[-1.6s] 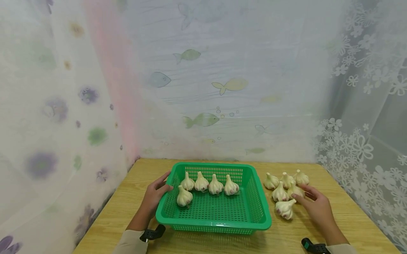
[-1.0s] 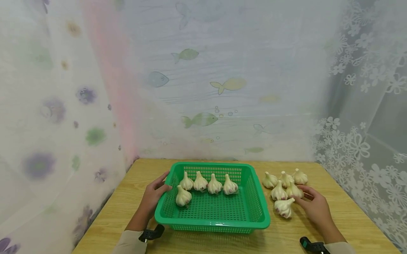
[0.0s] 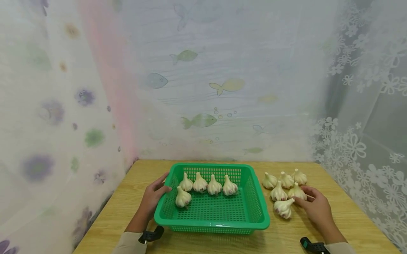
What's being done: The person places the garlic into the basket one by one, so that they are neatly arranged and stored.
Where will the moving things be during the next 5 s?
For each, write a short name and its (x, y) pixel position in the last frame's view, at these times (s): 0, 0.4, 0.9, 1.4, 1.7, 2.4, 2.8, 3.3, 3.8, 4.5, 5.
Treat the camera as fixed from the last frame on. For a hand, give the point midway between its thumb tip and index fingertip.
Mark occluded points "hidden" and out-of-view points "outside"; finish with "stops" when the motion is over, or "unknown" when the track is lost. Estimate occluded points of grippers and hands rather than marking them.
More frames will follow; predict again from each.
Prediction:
white garlic bulb: (297, 193) (297, 190) (295, 183) (289, 178) (280, 173) (261, 165) (248, 166) (235, 169) (221, 180) (206, 195) (201, 198)
right hand: (294, 191) (295, 187) (295, 183) (288, 175) (280, 170) (261, 164) (247, 164) (233, 169) (220, 181) (208, 194) (205, 195)

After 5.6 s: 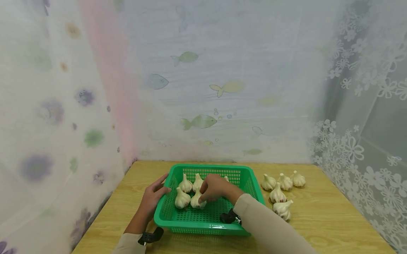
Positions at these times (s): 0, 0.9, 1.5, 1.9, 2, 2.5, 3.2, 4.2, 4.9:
right hand: (198, 200) (198, 198) (200, 190) (210, 181) (214, 178) (245, 176) (276, 182) (284, 198) (281, 205)

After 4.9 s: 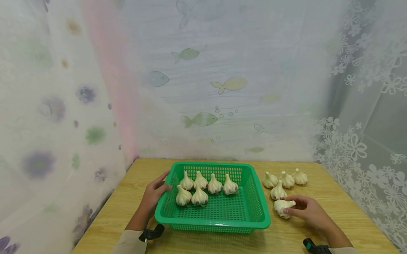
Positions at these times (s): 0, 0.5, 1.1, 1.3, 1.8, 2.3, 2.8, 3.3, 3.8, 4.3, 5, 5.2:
white garlic bulb: (283, 207) (283, 206) (284, 203) (283, 202) (280, 194) (272, 179) (261, 173) (251, 173) (240, 176) (230, 182) (222, 191) (221, 193)
right hand: (282, 203) (282, 202) (283, 198) (283, 197) (283, 190) (273, 176) (261, 168) (250, 168) (239, 172) (228, 178) (219, 187) (220, 191)

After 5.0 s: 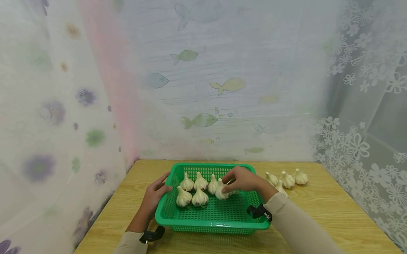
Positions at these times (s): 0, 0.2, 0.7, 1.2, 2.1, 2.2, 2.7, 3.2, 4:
white garlic bulb: (223, 191) (221, 194) (220, 197) (220, 201) (216, 198) stops
right hand: (220, 188) (220, 192) (217, 194) (216, 196) (217, 197) (217, 197) (216, 197) (218, 189) (246, 173)

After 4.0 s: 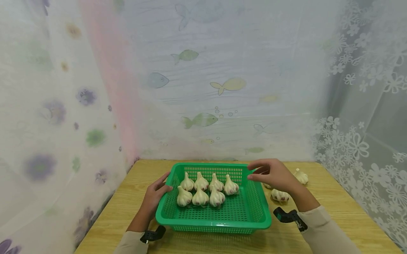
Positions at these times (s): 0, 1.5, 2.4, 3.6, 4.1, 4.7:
white garlic bulb: (280, 195) (280, 195) (278, 193) (282, 181) (278, 177) (267, 170)
right hand: (246, 173) (282, 184) (280, 191) (284, 179) (281, 175) (267, 167)

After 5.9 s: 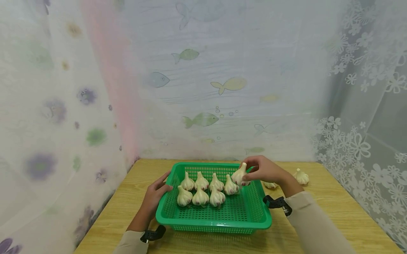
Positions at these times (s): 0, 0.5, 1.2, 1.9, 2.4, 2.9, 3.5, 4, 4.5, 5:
white garlic bulb: (240, 176) (236, 185) (234, 194) (234, 200) stops
right hand: (238, 174) (238, 185) (232, 192) (230, 193) (230, 192) (230, 192) (231, 185) (246, 162) (264, 162) (268, 173)

